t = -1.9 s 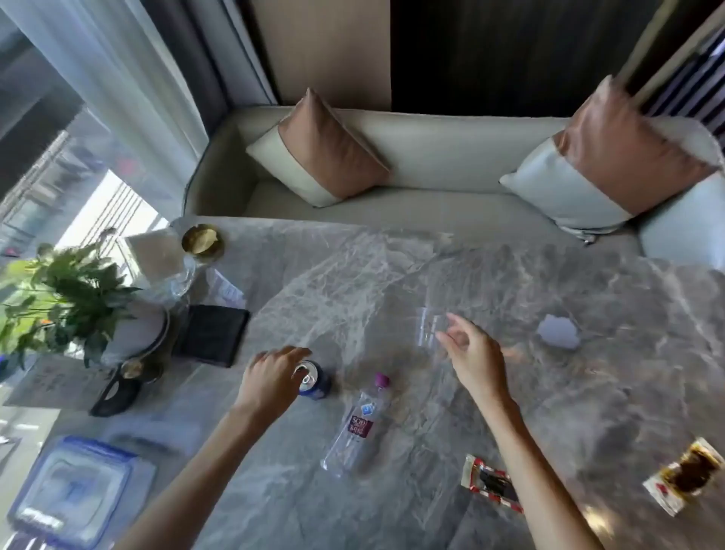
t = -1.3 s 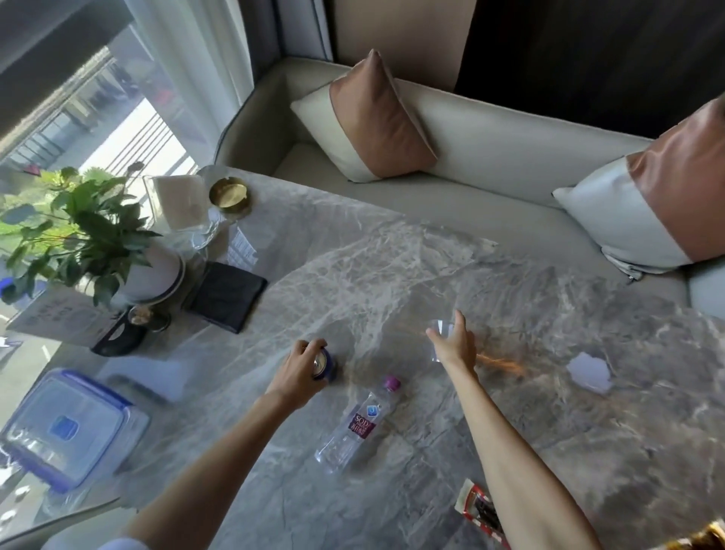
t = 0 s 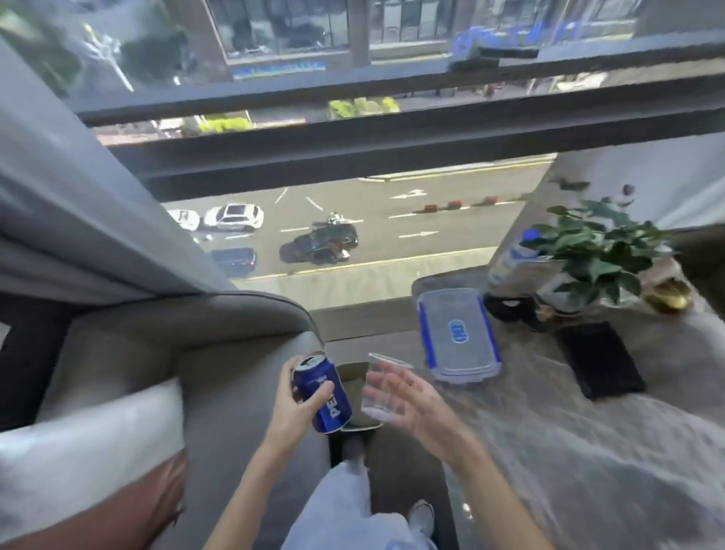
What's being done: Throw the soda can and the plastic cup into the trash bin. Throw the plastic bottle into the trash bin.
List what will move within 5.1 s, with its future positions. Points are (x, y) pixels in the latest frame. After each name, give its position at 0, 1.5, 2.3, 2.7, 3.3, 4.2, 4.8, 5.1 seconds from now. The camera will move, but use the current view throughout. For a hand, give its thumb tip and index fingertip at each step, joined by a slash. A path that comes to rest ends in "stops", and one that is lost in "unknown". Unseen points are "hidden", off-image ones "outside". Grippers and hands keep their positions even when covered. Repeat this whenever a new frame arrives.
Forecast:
blue soda can: (323, 394) (355, 392) (348, 401) stops
plastic bottle with purple cap: outside outside outside outside outside outside outside (459, 438)
left hand: (334, 388)/(314, 360) (354, 397)/(342, 383) (340, 388)/(337, 365) (441, 464)/(436, 432) outside outside (607, 549)/(602, 520) (423, 423)/(432, 430)
right hand: (385, 383)/(374, 372) (360, 396)/(378, 396) (347, 394)/(359, 381) (480, 534)/(496, 508) outside outside outside (513, 462)/(512, 449)

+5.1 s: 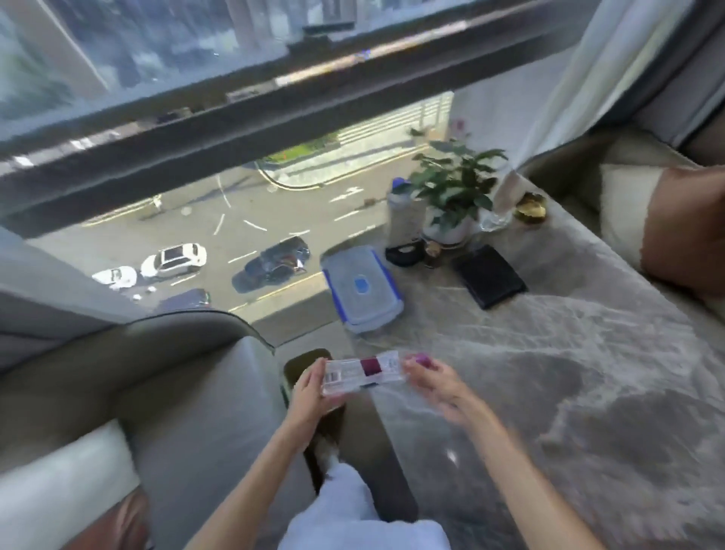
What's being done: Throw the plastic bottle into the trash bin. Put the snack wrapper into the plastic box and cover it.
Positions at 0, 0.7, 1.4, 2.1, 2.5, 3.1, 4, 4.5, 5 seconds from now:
plastic bottle with purple cap: (369, 370) (264, 381) (309, 386) (319, 392) (322, 387) stops
left hand: (325, 362)/(338, 368) (218, 394)/(210, 391) (277, 374)/(274, 362) (299, 386)/(306, 367) (290, 382)/(290, 372) (271, 359)/(269, 350) (571, 457)/(561, 437) (399, 281)/(400, 282) (330, 272)/(328, 283)
right hand: (407, 370)/(407, 361) (260, 369)/(280, 356) (320, 381)/(325, 378) (328, 392)/(326, 378) (308, 388)/(315, 366) (302, 358)/(308, 345) outside (464, 350)/(483, 343) (382, 282)/(387, 282)

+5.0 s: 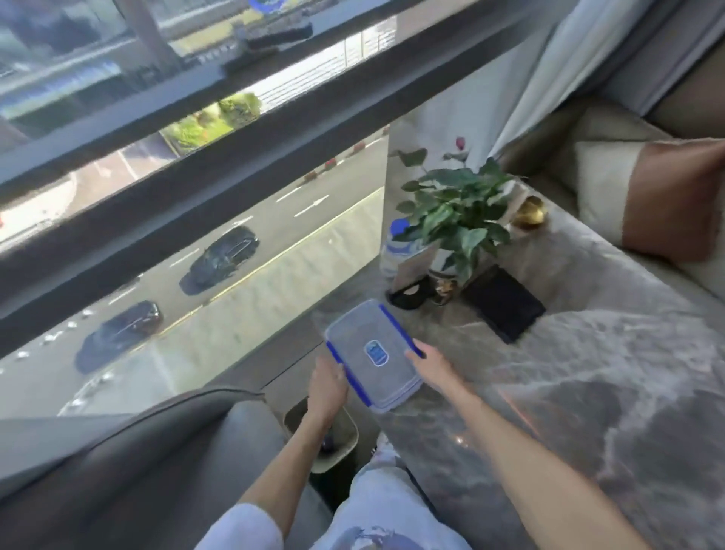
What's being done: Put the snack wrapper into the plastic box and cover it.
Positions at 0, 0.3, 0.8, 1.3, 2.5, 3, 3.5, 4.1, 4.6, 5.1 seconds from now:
clear plastic box with blue latches: (376, 357) (377, 362) (492, 423) outside outside outside outside outside outside (551, 500)
clear box lid with blue sticker: (376, 353) (377, 357) (494, 417) outside outside outside outside outside outside outside
left hand: (345, 360)/(343, 368) (354, 375)/(350, 374) (469, 421)/(457, 417) outside outside outside (591, 548)/outside outside outside/(667, 534) (521, 491)/(517, 468)
right hand: (405, 352)/(406, 344) (416, 362)/(411, 351) (549, 464)/(544, 445) outside outside outside outside outside outside outside

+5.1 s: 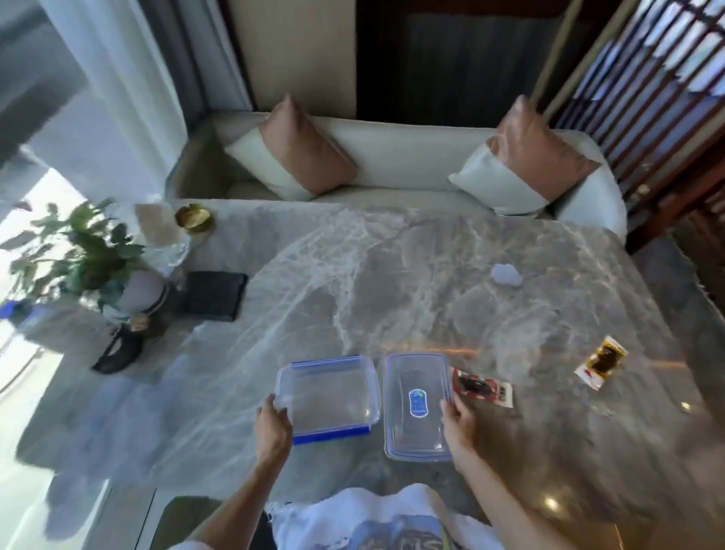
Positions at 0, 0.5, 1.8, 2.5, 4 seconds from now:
red snack wrapper: (481, 388) (481, 388) (561, 386) (613, 361) (459, 401)
left hand: (281, 415)/(275, 402) (286, 404)/(280, 384) (530, 391)/(528, 385) (594, 370)/(584, 366) (438, 403)/(430, 395)
right hand: (440, 407)/(446, 396) (427, 416)/(435, 406) (577, 378)/(586, 381) (616, 346)/(621, 350) (486, 414)/(482, 393)

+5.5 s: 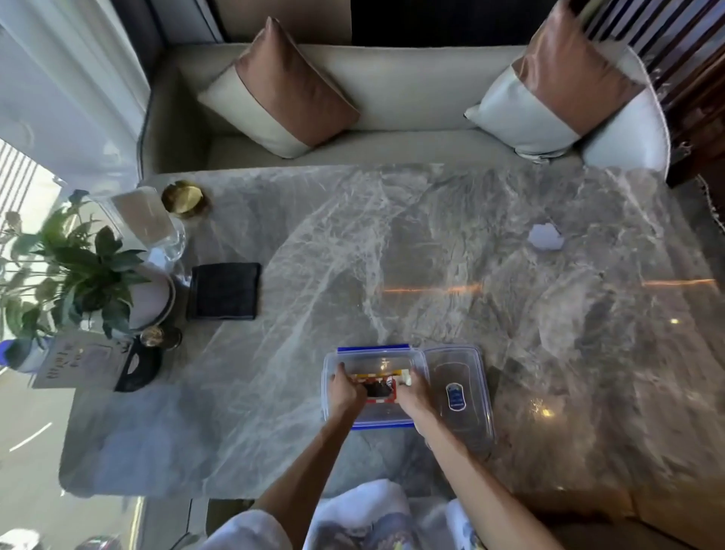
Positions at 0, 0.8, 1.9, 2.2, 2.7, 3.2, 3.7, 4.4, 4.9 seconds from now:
clear box lid with blue sticker: (455, 397) (455, 397) (455, 397) (455, 397) (456, 399) (483, 336) (373, 383) (378, 388) (378, 389)
left hand: (351, 385)/(345, 368) (360, 395)/(348, 384) (357, 391)/(353, 393) (397, 353)/(398, 349) (445, 359)/(447, 338) (448, 316)/(435, 296) (323, 401)/(315, 390) (331, 402)/(324, 389) (334, 399)/(325, 383)
right hand: (399, 387)/(397, 374) (399, 391)/(405, 358) (401, 393)/(396, 374) (460, 402)/(453, 401) (493, 451)/(490, 452) (538, 361)/(534, 354) (421, 381)/(440, 349) (425, 397)/(425, 368) (424, 395)/(425, 368)

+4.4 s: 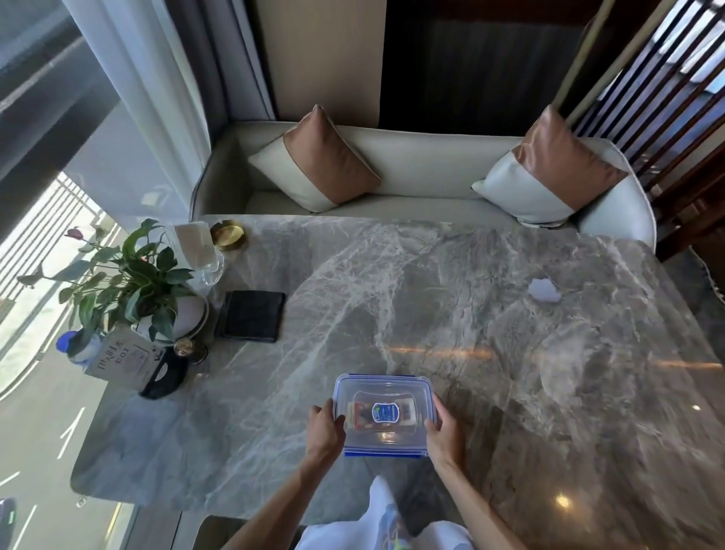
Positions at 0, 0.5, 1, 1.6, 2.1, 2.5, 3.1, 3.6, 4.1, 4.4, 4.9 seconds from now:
clear plastic box with blue latches: (384, 418) (384, 418) (383, 419) (385, 418) (384, 417) (384, 418) (382, 414) (384, 412) (385, 403) (384, 403) (388, 418)
left hand: (341, 419)/(335, 407) (343, 416)/(336, 402) (358, 394)/(346, 359) (387, 387)/(390, 364) (386, 384)/(390, 365) (372, 493)/(375, 417) (369, 483)/(372, 406) (359, 479)/(376, 417) (361, 408)/(379, 380) (382, 426)/(361, 415) (369, 441)/(366, 425)
right hand: (429, 423)/(430, 396) (428, 420)/(430, 396) (402, 412)/(437, 384) (403, 403)/(436, 405) (405, 406)/(435, 408) (407, 410)/(435, 422) (399, 437)/(428, 395) (391, 479)/(395, 427) (383, 451)/(379, 433) (408, 403)/(417, 391) (412, 437)/(413, 424)

